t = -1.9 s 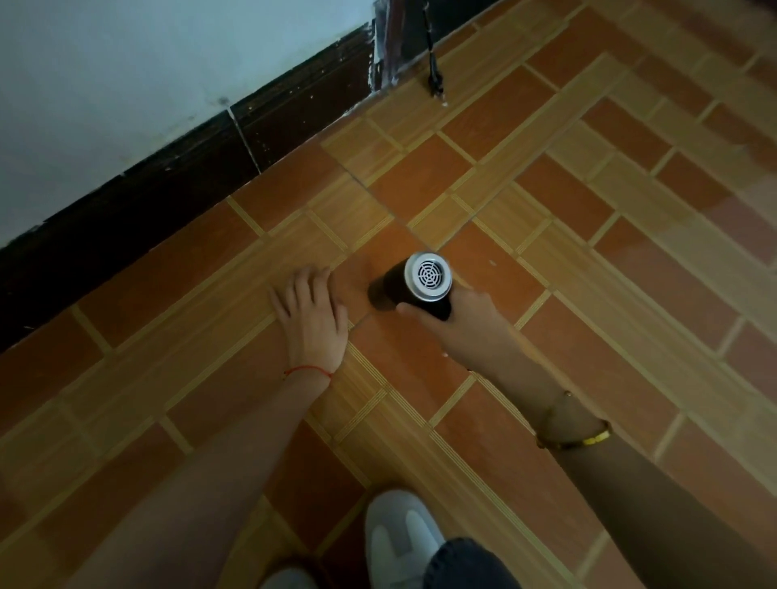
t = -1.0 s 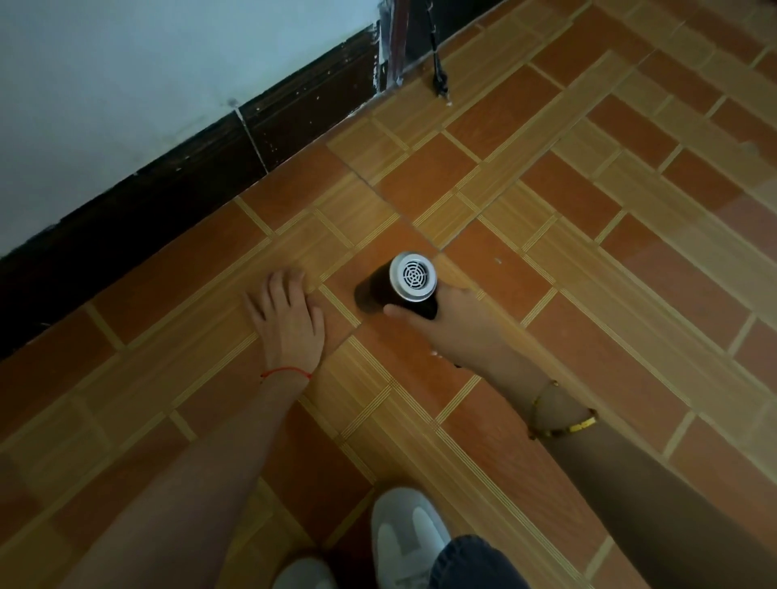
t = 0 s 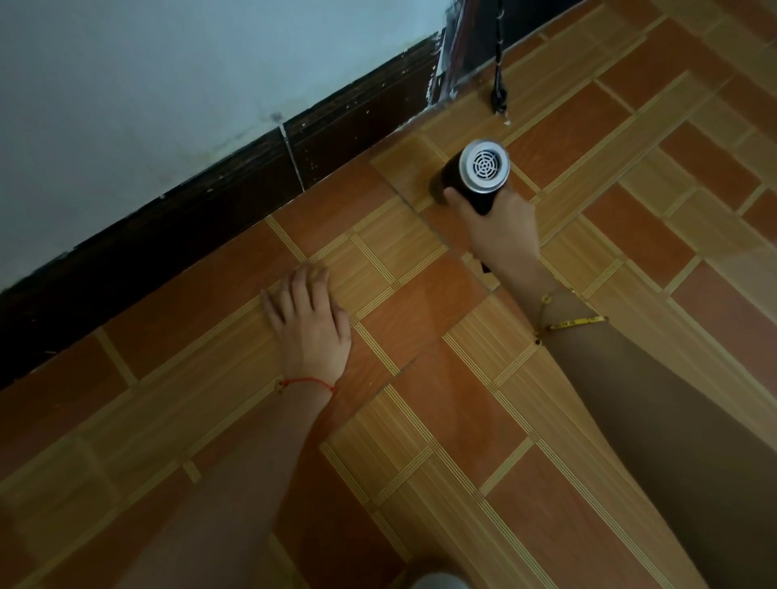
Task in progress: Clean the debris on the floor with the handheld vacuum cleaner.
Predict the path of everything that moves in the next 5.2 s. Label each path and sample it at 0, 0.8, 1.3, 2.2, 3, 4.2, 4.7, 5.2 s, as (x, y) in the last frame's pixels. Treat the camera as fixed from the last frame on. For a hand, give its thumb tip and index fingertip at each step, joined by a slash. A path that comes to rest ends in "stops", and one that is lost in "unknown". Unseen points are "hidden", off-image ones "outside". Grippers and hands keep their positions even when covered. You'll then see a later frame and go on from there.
black handheld vacuum cleaner: (475, 177) (401, 138) (438, 167) (453, 262) (337, 325) (43, 382) outside outside
left hand: (331, 308)/(320, 274) (332, 306)/(319, 275) (333, 307)/(319, 277) (292, 367)/(277, 332) (228, 430)/(207, 395) (104, 558)/(45, 540) (110, 550)/(47, 533) (109, 554)/(52, 532)
right hand: (448, 187)/(482, 188) (377, 151)/(404, 147) (415, 181)/(453, 158) (427, 285)/(458, 268) (316, 358)/(340, 317) (18, 432)/(60, 358) outside outside

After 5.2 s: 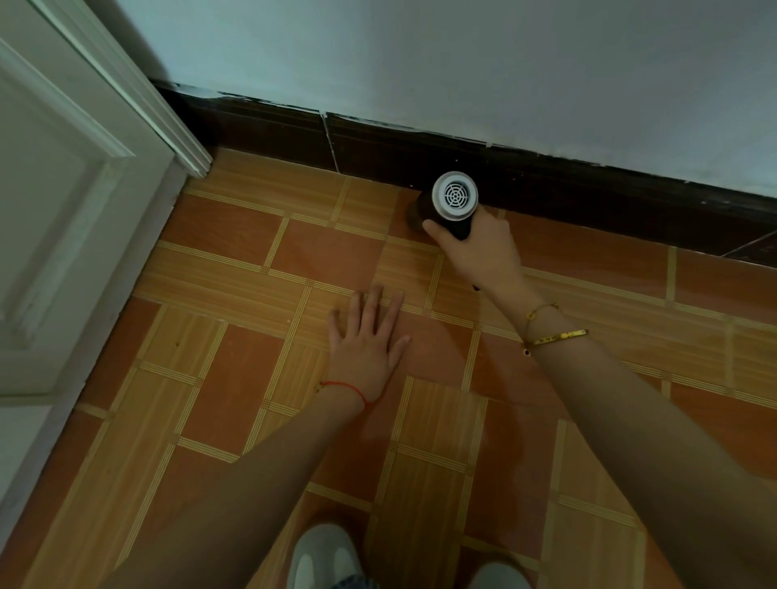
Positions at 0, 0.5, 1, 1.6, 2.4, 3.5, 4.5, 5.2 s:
black handheld vacuum cleaner: (448, 204) (381, 217) (312, 239) (241, 225) (174, 219) (350, 251) (444, 327) (510, 331)
left hand: (404, 334)/(394, 292) (330, 329)/(319, 294) (261, 332)/(241, 306) (256, 331)/(241, 305) (257, 332)/(241, 305) (258, 332)/(242, 308) (333, 337)/(326, 304) (377, 339)/(374, 304)
right hand: (425, 221)/(452, 205) (363, 238)/(385, 210) (294, 261)/(312, 233) (226, 249)/(248, 226) (162, 246)/(182, 228) (329, 271)/(350, 247) (425, 350)/(446, 324) (487, 348)/(513, 331)

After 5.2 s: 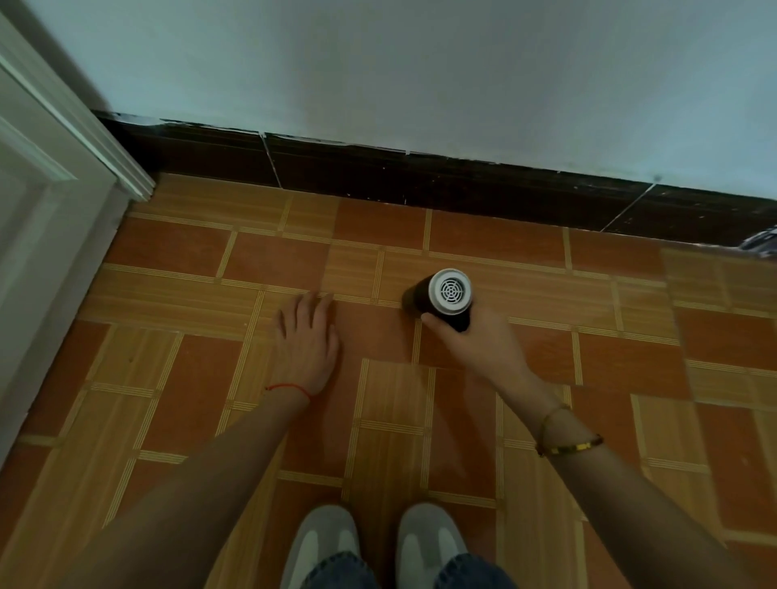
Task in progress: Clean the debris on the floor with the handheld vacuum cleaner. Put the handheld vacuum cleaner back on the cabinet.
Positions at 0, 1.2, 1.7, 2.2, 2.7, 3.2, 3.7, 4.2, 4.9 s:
black handheld vacuum cleaner: (442, 299) (401, 256) (391, 210) (346, 215) (415, 228) (424, 257) (408, 270) (410, 270) (415, 213)
left hand: (330, 326)/(325, 297) (326, 333)/(321, 305) (326, 334)/(321, 304) (325, 335)/(320, 304) (326, 335)/(323, 306) (329, 318)/(330, 298) (330, 321)/(334, 309) (332, 319)/(335, 309) (286, 265)/(281, 256)
right hand: (424, 313)/(446, 300) (381, 269)/(399, 258) (369, 220)/(396, 207) (328, 226)/(352, 208) (394, 240)/(418, 226) (427, 246)/(412, 278) (414, 260)/(399, 298) (418, 263)/(394, 300) (425, 202)/(396, 254)

